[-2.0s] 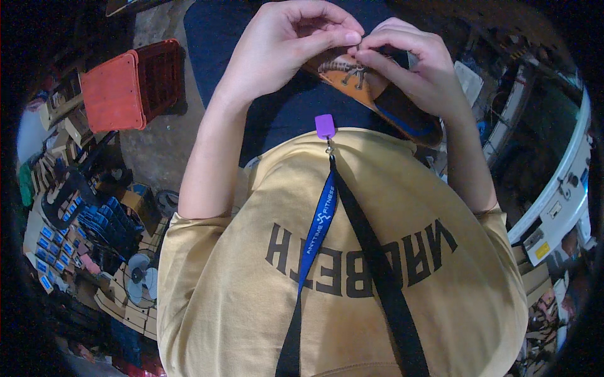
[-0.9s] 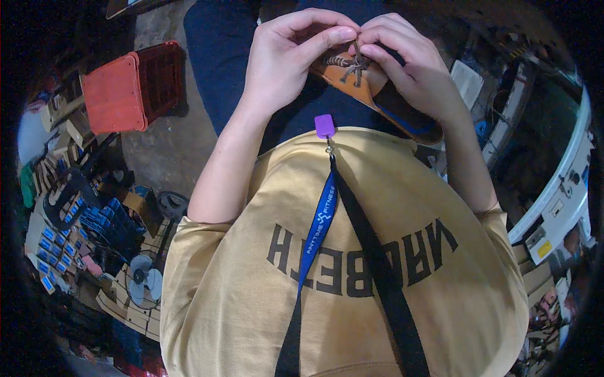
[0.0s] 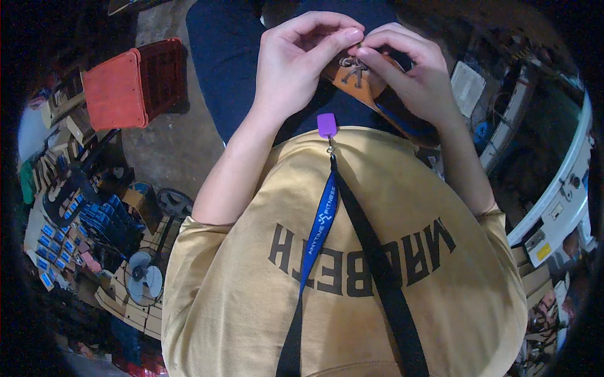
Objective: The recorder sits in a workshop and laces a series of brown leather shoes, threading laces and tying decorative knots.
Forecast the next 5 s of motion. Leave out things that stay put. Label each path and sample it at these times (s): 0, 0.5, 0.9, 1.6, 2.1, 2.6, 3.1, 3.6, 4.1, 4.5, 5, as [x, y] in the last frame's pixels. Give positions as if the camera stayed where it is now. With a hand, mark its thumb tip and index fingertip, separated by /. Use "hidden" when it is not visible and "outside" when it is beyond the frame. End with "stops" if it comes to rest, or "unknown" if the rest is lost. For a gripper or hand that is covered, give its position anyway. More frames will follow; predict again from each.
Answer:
left hand: [355, 34]/[357, 24] [345, 27]/[350, 22] [344, 28]/[349, 23] [346, 24]/[348, 22] [344, 29]/[346, 25] [345, 32]/[346, 26] [346, 29]/[347, 23] [347, 29]/[345, 21] [348, 26]/[347, 19] [349, 29]/[345, 14] [341, 41]/[334, 4]
right hand: [364, 54]/[363, 45] [367, 46]/[364, 40] [368, 50]/[363, 45] [375, 44]/[371, 32] [364, 46]/[361, 41] [367, 45]/[361, 39] [380, 44]/[378, 26] [377, 28]/[370, 13] [367, 50]/[363, 47] [363, 49]/[360, 46] [361, 52]/[360, 47]

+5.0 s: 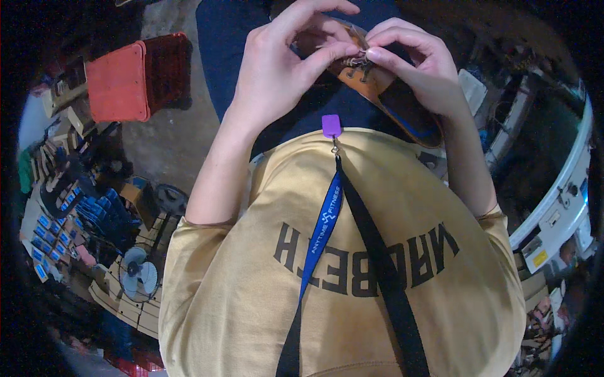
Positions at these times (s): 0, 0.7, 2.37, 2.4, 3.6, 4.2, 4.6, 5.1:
brown leather shoelace: [363, 53] [362, 41] [367, 47] [367, 47] [363, 45] [366, 42] [365, 46] [371, 47]
left hand: [355, 43]/[351, 6] [352, 45]/[334, 21] [359, 41]/[350, 9] [360, 41]/[350, 8] [360, 42]/[356, 20] [359, 41]/[352, 8] [356, 47]/[353, 26] [356, 40]/[360, 30]
right hand: [372, 56]/[371, 51] [368, 53]/[371, 44] [380, 53]/[373, 39] [381, 52]/[373, 39] [371, 55]/[371, 42] [376, 58]/[371, 39] [367, 59]/[365, 39] [365, 56]/[367, 43]

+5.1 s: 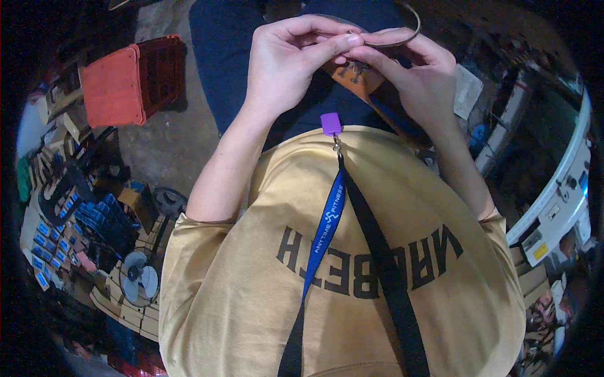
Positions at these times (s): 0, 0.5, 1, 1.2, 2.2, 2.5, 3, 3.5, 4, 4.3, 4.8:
brown leather shoelace: [367, 44] [372, 48] [363, 52] [358, 53] [369, 47] [365, 45] [361, 46] [367, 44] [364, 49] [364, 53] [366, 46]
left hand: [352, 38]/[356, 28] [358, 40]/[363, 31] [365, 57]/[364, 44] [363, 60]/[358, 43] [361, 48]/[352, 19] [357, 50]/[342, 22] [359, 48]/[354, 24] [367, 42]/[359, 22] [355, 45]/[348, 24] [363, 51]/[356, 26] [365, 53]/[362, 29]
right hand: [361, 53]/[363, 40] [366, 54]/[368, 44] [368, 61]/[372, 47] [368, 64]/[369, 48] [378, 62]/[375, 43] [373, 63]/[372, 46] [371, 68]/[371, 53] [377, 62]/[374, 43] [372, 65]/[371, 44] [371, 68]/[371, 48] [372, 67]/[374, 48]

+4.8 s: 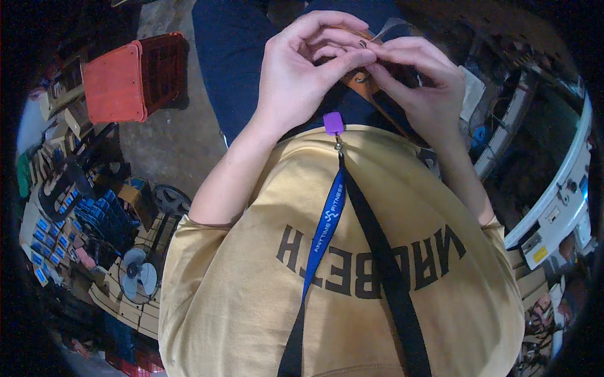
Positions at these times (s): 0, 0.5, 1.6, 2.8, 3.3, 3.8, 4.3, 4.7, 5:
left hand: [367, 53]/[363, 28] [365, 53]/[360, 32] [361, 52]/[352, 29] [347, 48]/[341, 34] [337, 52]/[356, 25] [349, 44]/[357, 24] [351, 38]/[325, 25] [375, 56]/[362, 23] [361, 53]/[358, 25]
right hand: [373, 66]/[376, 47] [376, 65]/[378, 44] [378, 59]/[378, 42] [361, 56]/[366, 43] [360, 55]/[365, 45] [372, 61]/[382, 49] [371, 65]/[374, 50] [371, 61]/[373, 47] [368, 54]/[372, 37]

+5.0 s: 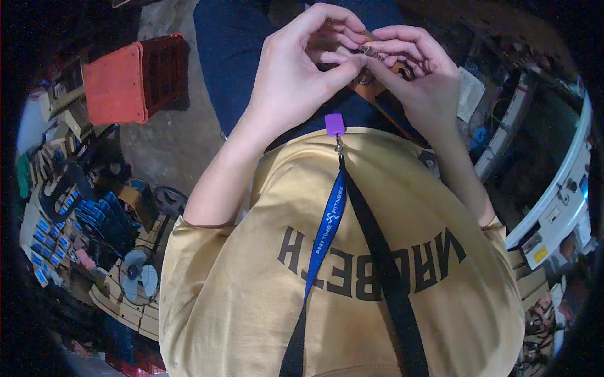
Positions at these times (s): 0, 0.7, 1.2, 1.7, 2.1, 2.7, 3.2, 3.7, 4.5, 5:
brown leather shoelace: [367, 52] [365, 56] [371, 52] [373, 51] [375, 43] [376, 44] [375, 45] [371, 43] [374, 47] [385, 42]
left hand: [364, 55]/[361, 27] [362, 62]/[356, 33] [363, 55]/[359, 31] [362, 49]/[359, 34] [372, 57]/[361, 37] [366, 46]/[368, 30] [364, 45]/[368, 33] [353, 47]/[357, 32] [368, 55]/[371, 43] [381, 47]/[378, 32]
right hand: [370, 56]/[374, 40] [373, 61]/[371, 48] [378, 59]/[376, 38] [379, 63]/[379, 42] [379, 58]/[383, 49] [415, 38]/[402, 17] [385, 51]/[373, 32] [374, 49]/[367, 38] [381, 55]/[382, 45] [415, 52]/[401, 36]

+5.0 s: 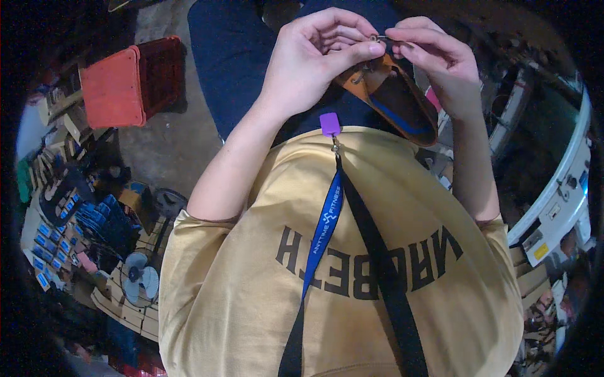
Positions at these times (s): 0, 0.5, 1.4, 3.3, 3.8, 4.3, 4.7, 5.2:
left hand: [374, 45]/[370, 30] [371, 56]/[364, 40] [368, 51]/[367, 31] [367, 58]/[369, 42] [364, 60]/[367, 45] [360, 52]/[361, 33] [367, 50]/[371, 31] [357, 29]/[356, 23]
right hand: [409, 49]/[394, 33] [391, 52]/[385, 42] [386, 45]/[389, 35] [387, 55]/[389, 49] [388, 57]/[387, 49] [388, 51]/[382, 40] [391, 50]/[385, 36] [381, 39]/[374, 20]

